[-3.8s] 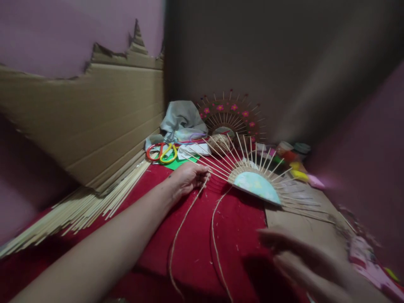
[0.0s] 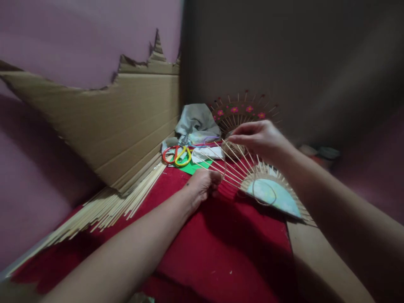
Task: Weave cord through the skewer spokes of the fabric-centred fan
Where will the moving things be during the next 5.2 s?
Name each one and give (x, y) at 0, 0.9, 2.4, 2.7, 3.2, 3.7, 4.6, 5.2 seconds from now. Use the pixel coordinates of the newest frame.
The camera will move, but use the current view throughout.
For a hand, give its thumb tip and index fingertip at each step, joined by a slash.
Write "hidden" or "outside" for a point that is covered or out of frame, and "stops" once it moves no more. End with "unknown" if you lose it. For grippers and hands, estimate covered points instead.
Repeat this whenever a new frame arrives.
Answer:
fabric-centred skewer fan: (270, 182) (254, 185) (268, 193) (267, 194) stops
jute cord: (247, 173) (230, 173) (231, 175) (230, 174) (228, 172) (227, 171) (227, 173) (230, 169)
left hand: (222, 179)/(217, 179) (224, 180)/(218, 180) (225, 181)/(221, 181) (224, 182)/(221, 182) (224, 182)/(228, 171) stops
right hand: (228, 140)/(229, 143) (208, 145)/(205, 147) (240, 172)/(235, 173) (239, 172)/(237, 175) (236, 168)/(231, 168) (232, 168)/(229, 170) (231, 167)/(229, 170) (234, 166)/(229, 163)

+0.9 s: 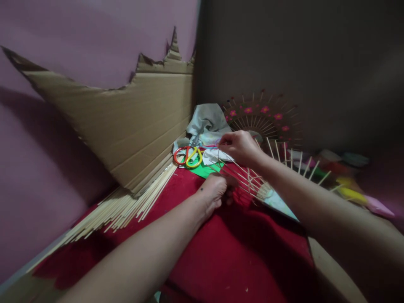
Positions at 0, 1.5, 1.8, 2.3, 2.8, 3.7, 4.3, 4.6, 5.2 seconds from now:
fabric-centred skewer fan: (274, 194) (290, 204) (289, 204) (286, 202) (285, 202) (286, 200) (285, 201) (289, 200) (294, 200)
jute cord: (246, 178) (246, 180) (245, 179) (243, 176) (242, 175) (242, 177) (245, 173) (248, 171) (254, 173)
left hand: (239, 185)/(233, 185) (240, 187)/(236, 187) (239, 187)/(236, 187) (239, 187)/(243, 176) (240, 186)/(244, 174) (239, 177)/(241, 172) (242, 177)/(241, 174) stops
right hand: (222, 146)/(219, 148) (256, 177)/(250, 178) (255, 177)/(252, 180) (251, 172)/(246, 172) (247, 172)/(243, 174) (246, 171)/(243, 174) (249, 170)/(243, 166) (261, 171)/(252, 169) (266, 174)/(263, 175)

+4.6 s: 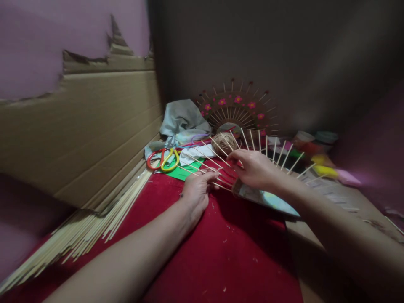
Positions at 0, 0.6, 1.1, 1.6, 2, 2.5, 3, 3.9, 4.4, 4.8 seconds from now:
fabric-centred skewer fan: (263, 190) (267, 190) (264, 187) (261, 183) (257, 183) (255, 186) (251, 188) (262, 184) (264, 183) (264, 188)
jute cord: (223, 167) (229, 167) (229, 171) (245, 179) (241, 181) (238, 181) (233, 175) (234, 174) (235, 175) (231, 179)
right hand: (235, 165)/(227, 164) (241, 167)/(239, 168) (244, 168)/(241, 171) (227, 145)/(226, 147) (193, 148)/(194, 149) (191, 149)/(193, 145) (190, 151)/(193, 144) (243, 155)/(245, 158) (257, 152)/(248, 151) (235, 167)/(231, 170)

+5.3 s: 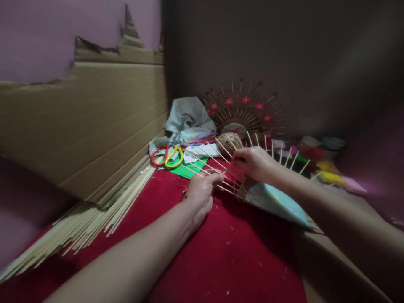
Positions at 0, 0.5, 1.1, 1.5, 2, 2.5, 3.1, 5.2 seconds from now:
fabric-centred skewer fan: (273, 188) (272, 186) (272, 187) (272, 187) (272, 187) (274, 186) (280, 186) (296, 175)
jute cord: (230, 170) (229, 168) (229, 169) (228, 169) (229, 168) (237, 165) (251, 175) (301, 259)
left hand: (224, 177)/(220, 175) (225, 177)/(221, 175) (224, 177)/(220, 176) (224, 177)/(219, 175) (224, 176)/(220, 174) (219, 171)/(219, 171) (226, 175)/(223, 169) (260, 159)/(266, 158)
right hand: (236, 162)/(232, 165) (233, 164)/(233, 167) (234, 164)/(237, 170) (233, 164)/(234, 170) (234, 162)/(234, 157) (248, 142)/(248, 142) (240, 228)/(237, 224) (292, 203)/(293, 197)

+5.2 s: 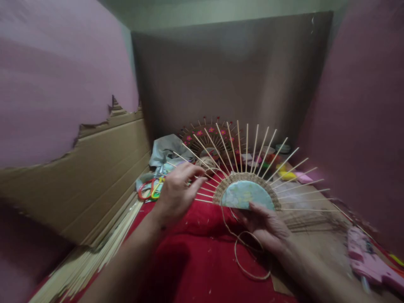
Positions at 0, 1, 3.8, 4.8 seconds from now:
pink hot glue gun: (366, 259) (366, 259) hidden (244, 191)
fabric-centred skewer fan: (246, 182) (243, 189) (236, 201) (229, 207)
jute cord: (237, 237) (235, 238) (235, 258) (233, 258)
left hand: (207, 178)/(210, 177) (200, 188)/(201, 190) (196, 199)/(195, 204) (198, 198)/(197, 203)

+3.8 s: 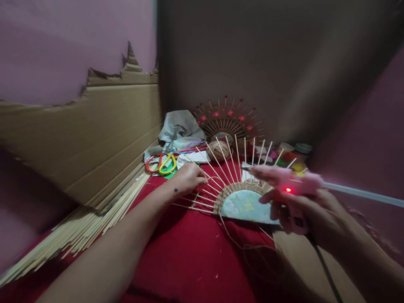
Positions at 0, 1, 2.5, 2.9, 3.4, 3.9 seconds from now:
pink hot glue gun: hidden (252, 183) (266, 182) stops
fabric-centred skewer fan: (250, 192) (242, 196) (245, 192) stops

